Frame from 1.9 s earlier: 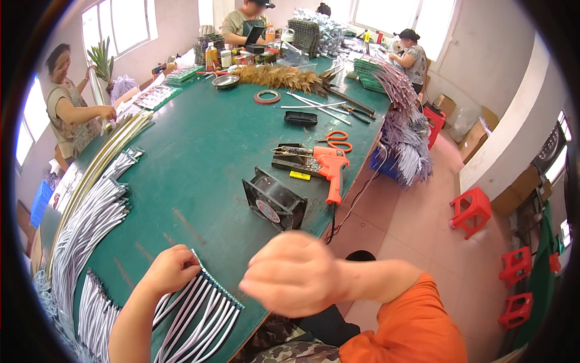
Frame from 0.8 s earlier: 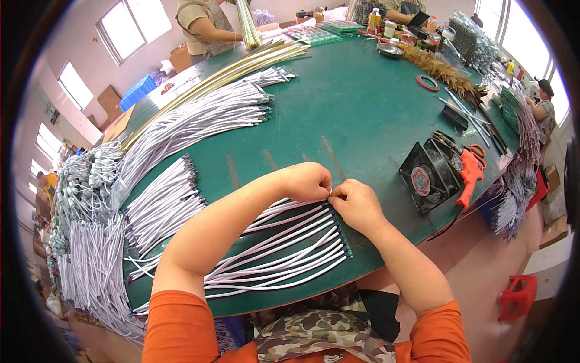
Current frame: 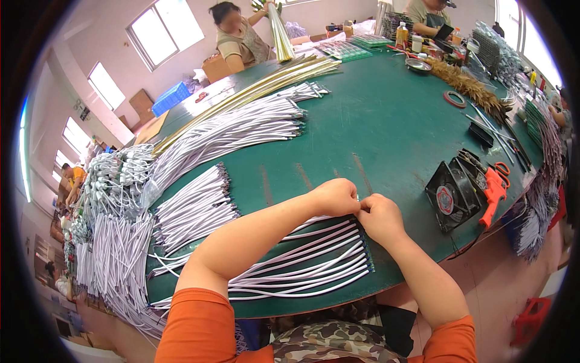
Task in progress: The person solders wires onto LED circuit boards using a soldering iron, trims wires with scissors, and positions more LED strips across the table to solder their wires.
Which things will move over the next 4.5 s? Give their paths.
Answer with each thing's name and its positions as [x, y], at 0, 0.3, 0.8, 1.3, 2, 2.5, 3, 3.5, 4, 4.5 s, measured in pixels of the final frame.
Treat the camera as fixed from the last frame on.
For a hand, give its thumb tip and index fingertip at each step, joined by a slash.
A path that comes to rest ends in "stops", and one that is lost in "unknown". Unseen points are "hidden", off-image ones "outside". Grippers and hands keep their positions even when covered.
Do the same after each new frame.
orange soldering gun: [494, 186] [494, 186] [494, 186] [494, 186] [494, 186] [494, 186] [494, 186] [511, 186] [515, 234] [448, 243]
left hand: [353, 207]/[347, 207] [354, 205]/[347, 205] [351, 195]/[345, 199] [343, 209]/[338, 205] [346, 213]/[349, 207] [344, 215]/[348, 209] [339, 215]/[346, 209] [334, 215]/[346, 211] [339, 217]/[352, 212] [340, 219]/[351, 214]
right hand: [358, 210]/[358, 209] [357, 210]/[358, 210] [352, 209]/[355, 208] [354, 208]/[354, 208] [365, 207]/[363, 206] [436, 249]/[436, 243] [494, 201]/[506, 204] [501, 206]/[511, 203] [496, 282]/[508, 253] [439, 279]/[438, 255]

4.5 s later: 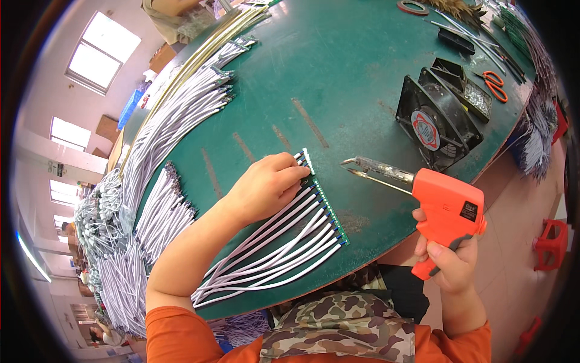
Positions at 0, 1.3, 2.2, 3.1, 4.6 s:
orange soldering gun: [441, 204] [396, 212] [398, 209] [395, 209] [401, 213]
right hand: [437, 248]/[432, 211] [388, 244]/[387, 216] [389, 241]/[389, 213] [387, 242]/[390, 211] [390, 248]/[391, 221]

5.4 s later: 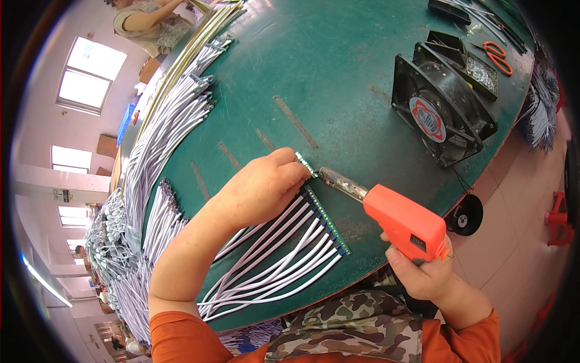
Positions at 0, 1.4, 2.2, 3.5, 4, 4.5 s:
orange soldering gun: [401, 218] [405, 215] [402, 217] [414, 217] [415, 215] [417, 214]
right hand: [388, 256]/[399, 216] [390, 254]/[397, 224] [390, 255]/[399, 217] [397, 256]/[402, 223] [404, 250]/[405, 215] [405, 252]/[407, 213]

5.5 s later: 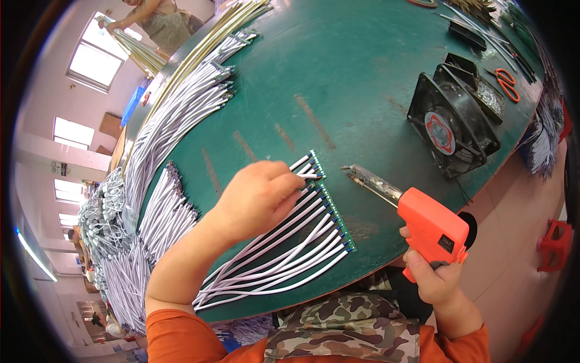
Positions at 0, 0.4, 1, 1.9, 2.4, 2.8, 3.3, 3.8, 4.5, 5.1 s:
orange soldering gun: [427, 221] [427, 223] [426, 218] [424, 218] [422, 218] [412, 210] [405, 208] [400, 209] stops
left hand: [292, 192]/[299, 184] [296, 200]/[301, 192] [303, 185]/[304, 176] [301, 183]/[300, 178] [300, 177]/[310, 169] stops
right hand: [410, 258]/[414, 227] [411, 258]/[415, 224] [413, 254]/[414, 222] [412, 250]/[411, 220] [409, 254]/[414, 216] [399, 248]/[402, 212] [394, 246]/[396, 219] [386, 248]/[393, 218] [383, 248]/[392, 214] [385, 245]/[393, 211]

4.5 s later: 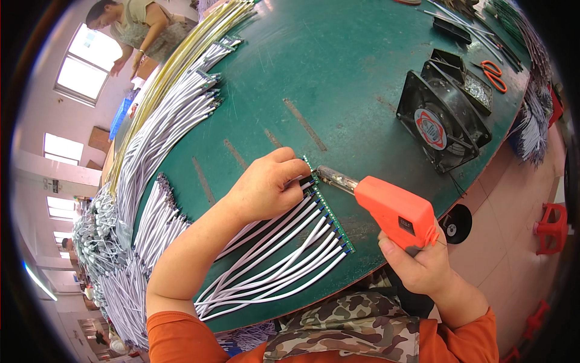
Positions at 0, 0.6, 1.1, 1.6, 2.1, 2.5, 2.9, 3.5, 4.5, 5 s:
orange soldering gun: [392, 209] [392, 206] [401, 204] [405, 205] [407, 203] [408, 200] [394, 193] [389, 196] [398, 194] [390, 195]
right hand: [382, 246]/[388, 212] [383, 243]/[388, 209] [389, 243]/[394, 208] [392, 244]/[398, 208] [401, 240]/[398, 206] [396, 240]/[400, 205] [385, 235]/[390, 203] [382, 235]/[385, 198] [388, 234]/[392, 200] [383, 235]/[386, 200]

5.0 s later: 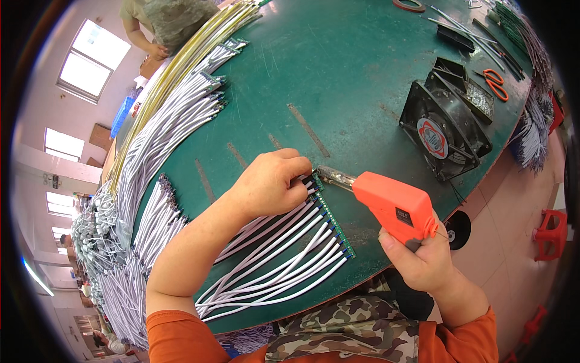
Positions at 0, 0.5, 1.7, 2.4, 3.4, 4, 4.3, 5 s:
orange soldering gun: [391, 202] [390, 202] [410, 198] [391, 190] [384, 191] [383, 191] [384, 190] [405, 190]
left hand: [294, 182]/[306, 175] [295, 182]/[305, 175] [291, 174]/[293, 169] [293, 176]/[303, 168] stops
right hand: [384, 242]/[388, 207] [384, 242]/[387, 203] [400, 239]/[401, 193] [386, 228]/[385, 197] [377, 233]/[380, 195] [378, 230]/[380, 196] [380, 230]/[383, 196] [399, 224]/[396, 200]

